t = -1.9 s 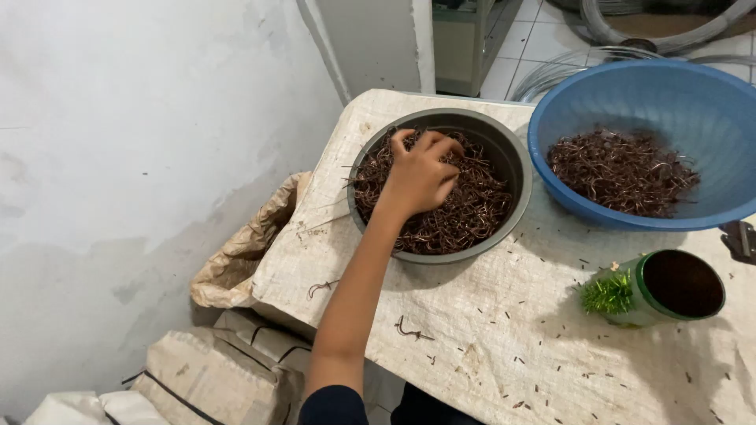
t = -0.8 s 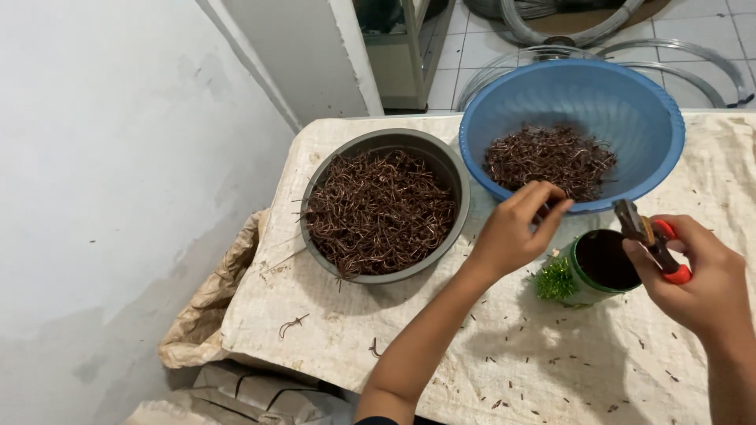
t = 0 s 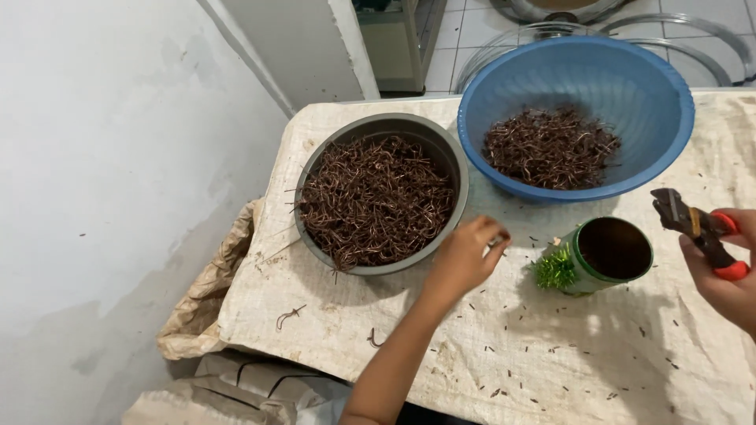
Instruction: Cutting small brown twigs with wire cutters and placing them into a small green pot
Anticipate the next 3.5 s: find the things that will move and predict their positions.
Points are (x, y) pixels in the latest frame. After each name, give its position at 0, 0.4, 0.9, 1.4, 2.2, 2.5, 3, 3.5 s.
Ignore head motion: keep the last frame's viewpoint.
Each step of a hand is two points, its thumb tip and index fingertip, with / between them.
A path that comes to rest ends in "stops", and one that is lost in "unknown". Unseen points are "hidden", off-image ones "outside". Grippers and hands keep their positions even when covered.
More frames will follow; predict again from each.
red-handled wire cutters: (702, 228) (681, 227) (684, 231) (672, 210) (666, 208) (660, 210) (652, 213) (693, 202)
small brown twig: hidden (494, 246) (535, 224) (594, 195) (593, 194) (593, 195) (593, 196) hidden
left hand: (505, 244)/(507, 237) (462, 254)/(475, 233) (523, 222)/(518, 218) (568, 189)/(566, 189) (581, 193)/(577, 202) (586, 198)/(580, 199) (589, 197)/(582, 199) (562, 128)/(563, 122)
right hand: (689, 240)/(712, 219) (673, 241)/(693, 220) (692, 253)/(708, 225) (695, 240)/(710, 202) (682, 231)/(705, 195) (674, 221)/(697, 207) (680, 217)/(699, 220) (700, 224)/(729, 196)

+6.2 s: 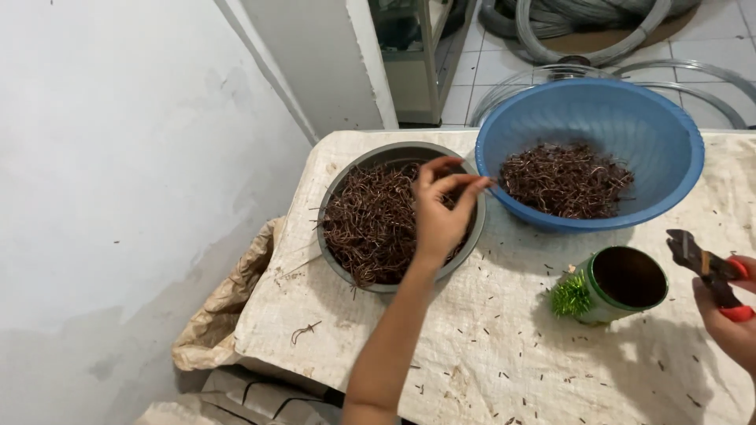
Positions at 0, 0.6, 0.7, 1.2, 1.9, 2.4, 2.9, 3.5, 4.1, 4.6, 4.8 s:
red-handled wire cutters: (710, 267) (679, 254) (680, 253) (703, 247) (697, 247) (694, 244) (693, 227) (686, 236) (729, 265) (710, 291) (704, 297)
small brown twig: (496, 184) (566, 204) (578, 207) (601, 207) (616, 214) (619, 214) (628, 200) (618, 181) hidden hidden hidden
left hand: (486, 183)/(478, 180) (554, 199)/(551, 198) (556, 199)/(553, 199) (576, 195)/(581, 196) (583, 205)/(588, 207) (591, 206)/(606, 213) (607, 187)/(615, 194) (604, 172)/(613, 178) (538, 186)/(527, 168) (449, 236)/(438, 228) (446, 234)/(440, 232)
right hand: (699, 282)/(725, 261) (688, 280)/(711, 245) (688, 276)/(710, 247) (715, 261)/(755, 244) (713, 258)/outside (709, 247)/(750, 235) (714, 237)/(738, 223) (703, 237)/(741, 231) (729, 278)/outside (708, 309)/(740, 285) (699, 315)/(732, 291)

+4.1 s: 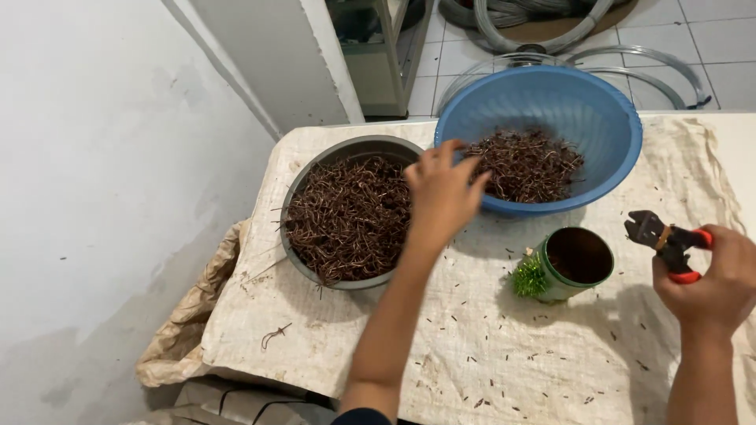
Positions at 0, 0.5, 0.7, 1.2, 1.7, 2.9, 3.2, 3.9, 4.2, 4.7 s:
red-handled wire cutters: (669, 241) (654, 266) (649, 272) (650, 279) (638, 276) (639, 268) (639, 266) (636, 271) stops
small curved brown twig: hidden hidden hidden hidden hidden hidden hidden hidden (332, 177) (401, 187)
left hand: (490, 175)/(480, 158) (411, 229)/(400, 222) (407, 228)/(402, 226) (400, 233)/(399, 223) (428, 207)/(423, 203) (333, 191)/(325, 183) (326, 193)/(324, 189) (331, 179)/(327, 179) (333, 175)/(326, 173) (392, 184)/(392, 179)
right hand: (670, 252)/(700, 233) (653, 283)/(679, 258) (646, 289)/(673, 265) (642, 297)/(672, 271) (637, 296)/(664, 272) (632, 282)/(658, 263) (629, 281)/(651, 267) (630, 285)/(656, 265) (630, 284)/(657, 264) (631, 290)/(658, 267)

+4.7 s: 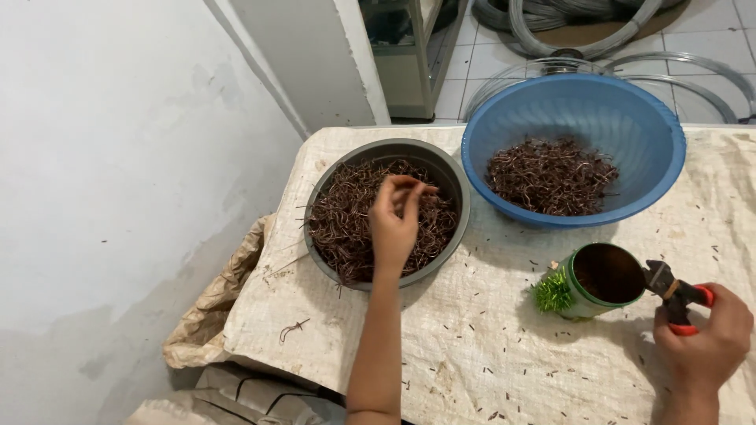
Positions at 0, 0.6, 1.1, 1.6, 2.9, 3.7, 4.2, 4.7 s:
red-handled wire cutters: (675, 293) (677, 293) (676, 287) (664, 254) (664, 258) (661, 249) (656, 244) (651, 238)
small curved brown twig: (430, 192) (514, 225) (549, 239) (585, 241) (611, 260) (614, 249) (613, 248) (605, 245)
left hand: (421, 189)/(421, 184) (507, 223)/(506, 210) (548, 221)/(543, 215) (582, 216)/(574, 219) (610, 224)/(596, 232) (606, 259)/(600, 256) (600, 258)/(606, 257) (596, 253)/(599, 252)
right hand: (669, 312)/(701, 289) (672, 312)/(702, 288) (674, 305)/(700, 279) (681, 262)/(719, 231) (696, 278)/(719, 258) (677, 272)/(715, 253) (668, 266)/(706, 235) (680, 246)/(701, 243)

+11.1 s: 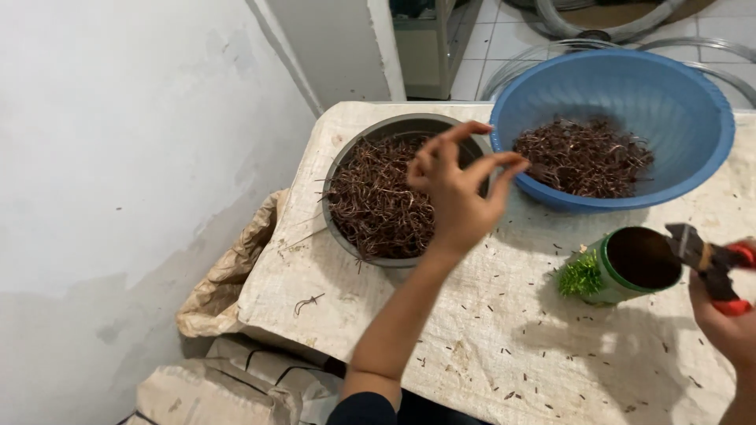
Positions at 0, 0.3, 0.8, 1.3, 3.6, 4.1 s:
red-handled wire cutters: (710, 260) (706, 240) (701, 251) (702, 249) hidden hidden
small brown twig: (534, 168) (629, 209) (644, 224) (650, 230) hidden hidden
left hand: (523, 169)/(512, 153) (600, 204)/(597, 195) (626, 221)/(625, 214) (634, 228)/(634, 222) (397, 190)/(401, 186) (412, 168)/(417, 163)
right hand: (701, 267)/(726, 244) (708, 265)/(740, 237) (709, 276)/(743, 244) (704, 262)/(737, 243) unknown

